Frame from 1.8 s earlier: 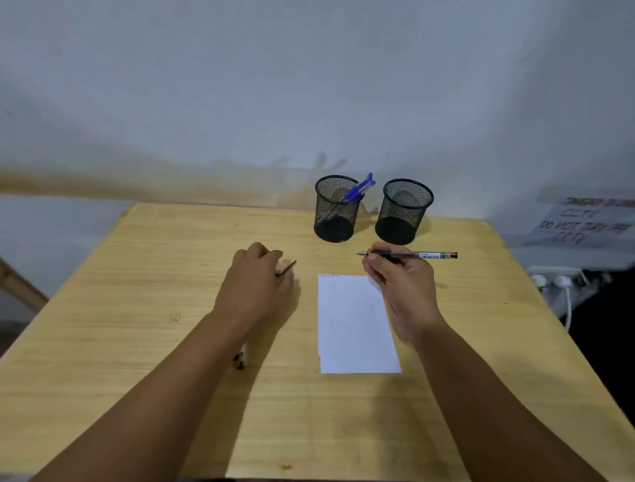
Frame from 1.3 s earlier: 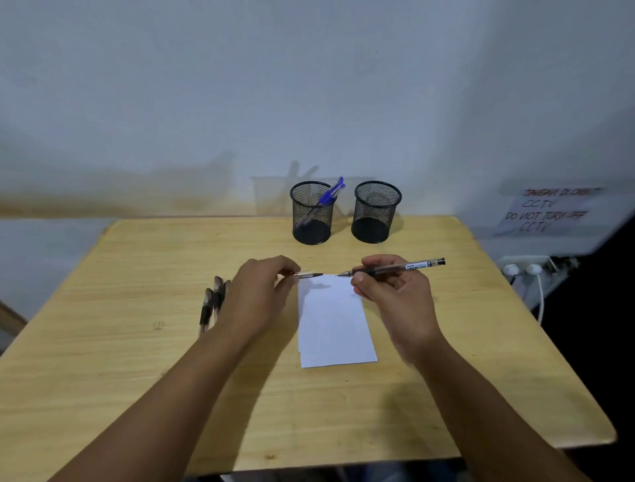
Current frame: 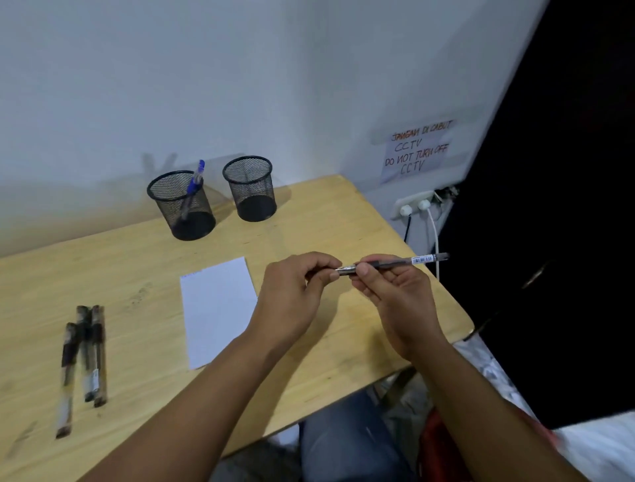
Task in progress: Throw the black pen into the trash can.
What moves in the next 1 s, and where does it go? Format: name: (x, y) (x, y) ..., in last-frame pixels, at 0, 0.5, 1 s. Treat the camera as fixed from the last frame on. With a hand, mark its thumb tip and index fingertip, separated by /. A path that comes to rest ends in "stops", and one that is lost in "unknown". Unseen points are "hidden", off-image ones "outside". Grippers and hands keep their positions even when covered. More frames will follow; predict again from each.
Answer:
black gel pen with barcode label: (391, 264) (550, 296) (549, 448)
clear pen cap with black clip: (345, 270) (498, 293) (510, 446)
left hand: (333, 271)/(343, 267) (457, 307)/(444, 267) (463, 335)/(458, 293)
right hand: (359, 267)/(359, 263) (522, 291)/(516, 286) (518, 435)/(518, 448)

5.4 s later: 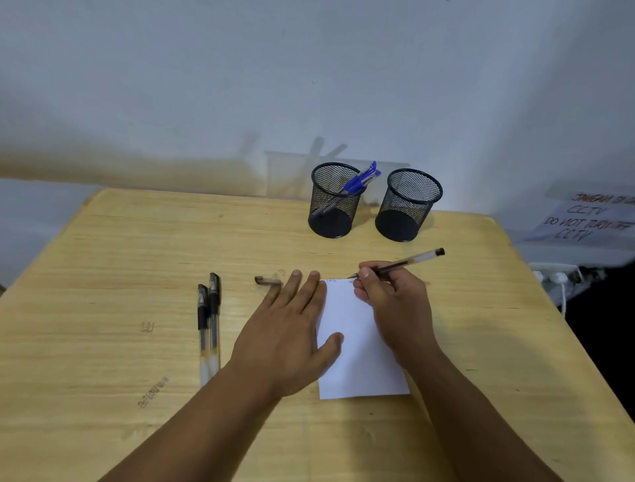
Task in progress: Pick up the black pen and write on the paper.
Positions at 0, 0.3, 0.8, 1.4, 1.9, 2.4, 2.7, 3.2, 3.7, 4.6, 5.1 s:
black gel pen with clear barrel: (397, 264) (389, 259) (391, 263) (389, 265) (389, 267) (388, 265) (391, 264) (391, 266) (391, 265) (392, 264) (412, 261)
left hand: (339, 329)/(322, 273) (339, 327)/(323, 266) (341, 329)/(322, 264) (350, 334)/(322, 263) stops
right hand: (365, 270)/(360, 268) (359, 266)/(354, 265) (351, 274)/(357, 267) (347, 272)/(354, 272) (348, 273)/(354, 273) (345, 274)/(351, 274) (348, 271)/(354, 272) (349, 273)/(357, 273) (350, 272)/(358, 273) (353, 273)/(362, 273) (373, 262)/(375, 265)

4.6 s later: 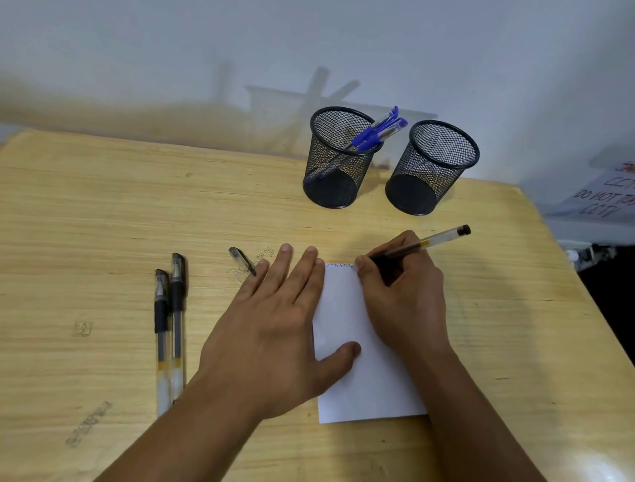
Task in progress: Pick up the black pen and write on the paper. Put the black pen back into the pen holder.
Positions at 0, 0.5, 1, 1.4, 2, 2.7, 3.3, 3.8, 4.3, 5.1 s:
black gel pen with clear barrel: (413, 247) (435, 242) (443, 249) (427, 263) (406, 268) (411, 263) (399, 271) (396, 276) (451, 159) (358, 140)
clear pen cap with black clip: (242, 260) (242, 260) (242, 260) (241, 271) (254, 265) (275, 266) (307, 266) (328, 263) (384, 201) (379, 116)
white sheet of paper: (365, 342) (365, 342) (376, 360) (370, 363) stops
left hand: (357, 341)/(321, 250) (356, 341)/(319, 246) (326, 317)/(311, 262) (252, 271)/(241, 247) (260, 282)/(267, 264) (293, 277)/(276, 265) (296, 262)/(294, 256) (316, 264)/(315, 257) (357, 207)/(343, 197) (341, 162)/(315, 133)
right hand: (361, 256)/(372, 258) (387, 243)/(389, 247) (392, 251)/(402, 246) (376, 278)/(383, 271) (353, 295)/(358, 283) (361, 283)/(366, 270) (359, 286)/(366, 271) (367, 290)/(369, 280) (446, 162)/(423, 170) (380, 129)/(392, 87)

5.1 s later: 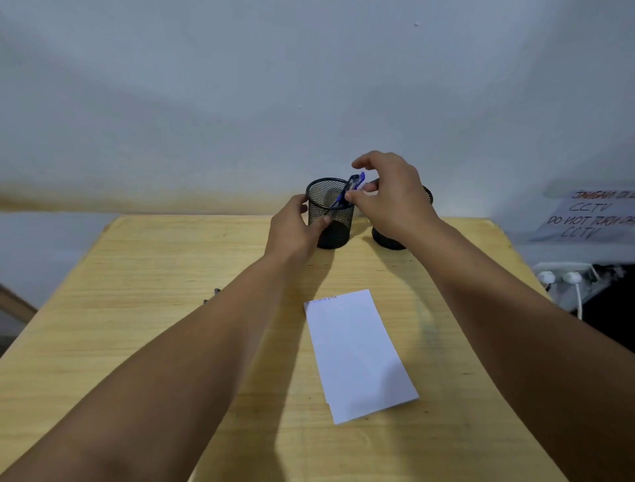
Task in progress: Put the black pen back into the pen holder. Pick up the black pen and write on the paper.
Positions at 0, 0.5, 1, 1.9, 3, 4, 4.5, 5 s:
black gel pen with barcode label: (208, 340) (208, 340) (188, 368) (325, 304) (374, 329) (385, 287) (376, 280) (374, 279)
clear pen cap with black clip: hidden hidden hidden (306, 289) (264, 285) (269, 290) stops
left hand: (329, 216)/(310, 197) (237, 281)/(254, 273) (211, 301)/(231, 290) (303, 289)/(316, 282) (262, 286)/(265, 276) (334, 347)/(325, 295) (335, 348)/(322, 291) (339, 352)/(325, 297)
right hand: (348, 192)/(353, 166) (276, 294)/(277, 289) (219, 359)/(214, 346) (319, 290)/(316, 288) (369, 300)/(362, 275) (359, 292)/(359, 283) (353, 292)/(358, 292) (351, 293)/(356, 292)

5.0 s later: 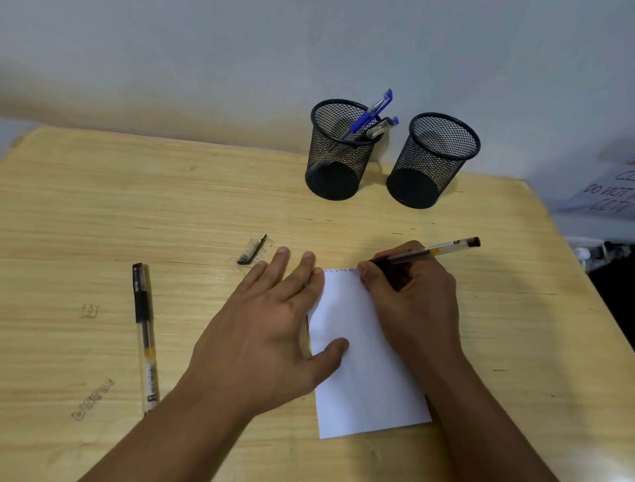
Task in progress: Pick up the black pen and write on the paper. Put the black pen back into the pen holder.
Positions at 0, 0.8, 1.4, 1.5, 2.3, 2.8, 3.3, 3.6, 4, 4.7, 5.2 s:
black gel pen with barcode label: (421, 253) (422, 254) (425, 253) (426, 252) (427, 252) (441, 252) (445, 252) (423, 247) (429, 240) (428, 239) (493, 175)
clear pen cap with black clip: (252, 249) (252, 249) (252, 249) (252, 249) (252, 249) (252, 249) (252, 249) (252, 252) (273, 250) (349, 247) (422, 223)
left hand: (345, 342)/(326, 265) (348, 340)/(328, 264) (348, 341)/(327, 263) (347, 340)/(327, 261) (347, 339)/(327, 259) (346, 338)/(322, 252) (325, 310)/(313, 257) (254, 258)/(228, 225) (253, 250)/(263, 248) (322, 248)/(337, 237) (392, 237)/(397, 208)
right hand: (362, 262)/(372, 263) (365, 263)/(374, 265) (366, 260)/(377, 263) (368, 260)/(378, 262) (369, 261)/(380, 262) (384, 254)/(391, 255) (397, 249)/(394, 247) (373, 253)/(385, 239) (372, 250)/(388, 234) (378, 245)/(385, 234) (450, 190)/(445, 189)

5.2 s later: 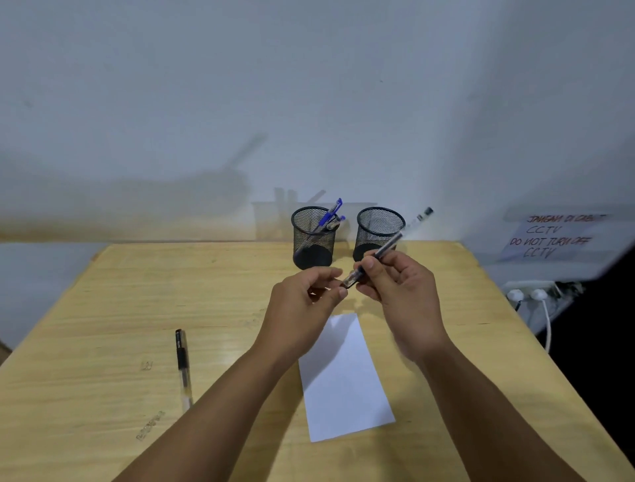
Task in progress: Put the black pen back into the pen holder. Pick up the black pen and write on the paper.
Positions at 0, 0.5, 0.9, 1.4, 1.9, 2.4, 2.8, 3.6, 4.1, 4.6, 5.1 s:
black gel pen with barcode label: (388, 246) (404, 221) (391, 229) (386, 235) stops
black gel pen with barcode label: (184, 371) (184, 371) (184, 371) (184, 371) (184, 371) (182, 384) (228, 372) (357, 338) (379, 349) (396, 320) (378, 301)
clear pen cap with black clip: (352, 278) (428, 226) (411, 220) (405, 225) stops
clear pen cap with black clip: (181, 339) (181, 339) (181, 339) (181, 339) (177, 343) (173, 348) (202, 355) (296, 321) (263, 337) stops
left hand: (342, 290)/(343, 272) (376, 258)/(347, 239) (393, 249)/(368, 232) (370, 263)/(349, 241) (227, 300)/(237, 290) (165, 354)/(185, 344) (204, 358)/(214, 349) (293, 327)/(298, 319) (265, 334)/(267, 320) (336, 385)/(312, 323) (336, 384)/(312, 316)
right hand: (366, 258)/(363, 257) (421, 225)/(412, 221) (404, 221)/(397, 221) (406, 224)/(414, 205) (297, 300)/(291, 299) (165, 385)/(187, 372) (223, 375)/(232, 369) (332, 331)/(339, 335) (375, 330)/(363, 312) (368, 311)/(365, 300) (349, 310)/(347, 308)

